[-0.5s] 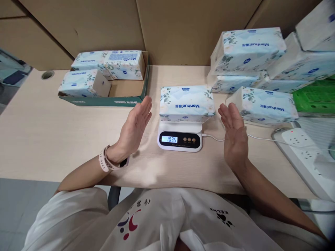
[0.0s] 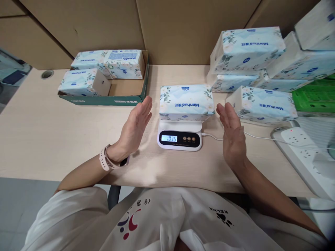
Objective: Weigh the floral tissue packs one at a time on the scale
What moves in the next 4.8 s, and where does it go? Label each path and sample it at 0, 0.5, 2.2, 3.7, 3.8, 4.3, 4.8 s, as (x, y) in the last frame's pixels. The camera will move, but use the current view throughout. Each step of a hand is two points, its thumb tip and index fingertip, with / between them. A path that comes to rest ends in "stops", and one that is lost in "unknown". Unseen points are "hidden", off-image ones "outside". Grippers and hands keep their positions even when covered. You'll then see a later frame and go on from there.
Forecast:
floral tissue pack: (84, 83) (84, 83) (85, 84) (180, 103) (180, 105) (184, 103) (184, 103)
left hand: (140, 99)/(153, 94) (142, 100)/(153, 95) (68, 55)/(73, 57) (166, 83)/(168, 104) (165, 87)/(167, 106) (133, 117)/(142, 93) (132, 118)/(144, 96)
right hand: (238, 128)/(228, 105) (237, 128)/(225, 104) (256, 116)/(301, 78) (202, 101)/(194, 81) (200, 104)/(196, 83) (221, 120)/(231, 90) (220, 120)/(227, 92)

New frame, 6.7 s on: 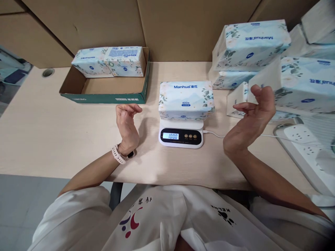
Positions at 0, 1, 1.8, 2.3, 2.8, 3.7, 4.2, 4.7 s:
floral tissue pack: (186, 100) (186, 100) hidden outside outside stops
floral tissue pack: (126, 61) (126, 61) (126, 61) (126, 61) (126, 61) (122, 60) (183, 86) (184, 102)
left hand: (122, 106)/(130, 113) (127, 105)/(135, 110) (250, 89)/(271, 5) (331, 40)/(311, 32) (117, 31)/(119, 41) (95, 40)/(117, 62) unknown
right hand: (253, 122)/(260, 87) (244, 117)/(245, 87) unknown

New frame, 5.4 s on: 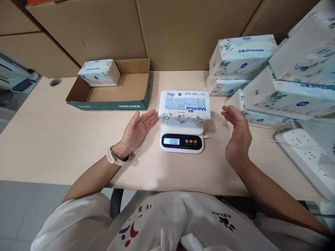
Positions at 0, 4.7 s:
floral tissue pack: (99, 73) (105, 51)
left hand: (141, 108)/(156, 111) (77, 36)/(103, 51)
right hand: (239, 127)/(228, 107) (108, 11)/(103, 42)

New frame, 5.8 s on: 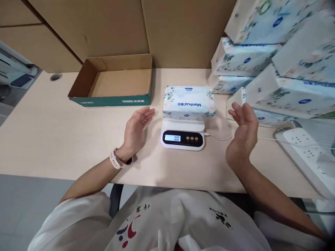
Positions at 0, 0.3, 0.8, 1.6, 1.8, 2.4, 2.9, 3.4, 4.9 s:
floral tissue pack: (189, 103) (189, 103) (189, 103) (189, 103) (189, 103) (189, 103) (189, 103) (189, 103) outside
left hand: (140, 111)/(149, 109) (135, 109)/(145, 109) (136, 111)/(145, 112) (143, 115)/(145, 113) (142, 115)/(146, 113) (142, 116)/(145, 113) (140, 111)/(147, 112) (141, 100)/(158, 105) unknown
right hand: (241, 125)/(240, 102) (256, 126)/(253, 101) (271, 127)/(252, 102) (268, 124)/(246, 105) (273, 126)/(250, 107) (270, 126)/(245, 108) (242, 129)/(223, 108) (217, 122)/(216, 102) unknown

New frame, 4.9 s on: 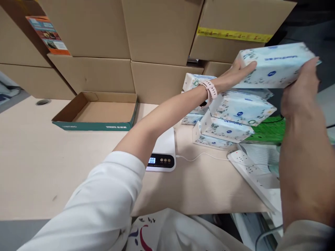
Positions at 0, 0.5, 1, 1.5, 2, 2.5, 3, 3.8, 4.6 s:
floral tissue pack: (242, 108) (243, 108) (199, 108) (163, 133) stops
floral tissue pack: (275, 66) (254, 76) stops
right hand: (318, 59)/(293, 55) (316, 102)/(276, 98) (227, 137)/(221, 109) (176, 144)/(180, 128) (201, 150)/(204, 133) (205, 154)/(200, 134) (205, 156)/(200, 135) (205, 156)/(200, 136) (200, 154)/(193, 135)

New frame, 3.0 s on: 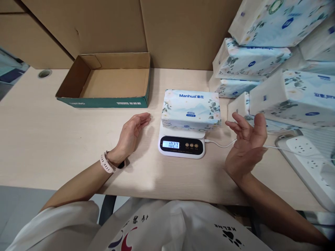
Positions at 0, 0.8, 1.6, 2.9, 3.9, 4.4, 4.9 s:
floral tissue pack: (296, 98) (296, 98) (296, 98) (296, 98) (296, 98) (311, 100) (210, 106)
floral tissue pack: (191, 109) (191, 109) (191, 109) (107, 79) (93, 65) stops
left hand: (141, 115)/(148, 115) (141, 116)/(148, 115) (141, 116)/(148, 116) (98, 73)/(91, 62) (66, 61)/(33, 41) (281, 69)/(284, 64) (182, 100)/(204, 89)
right hand: (262, 148)/(256, 115) (262, 149)/(259, 116) (252, 145)/(241, 114) (110, 86)/(116, 63) (94, 91)/(88, 42) unknown

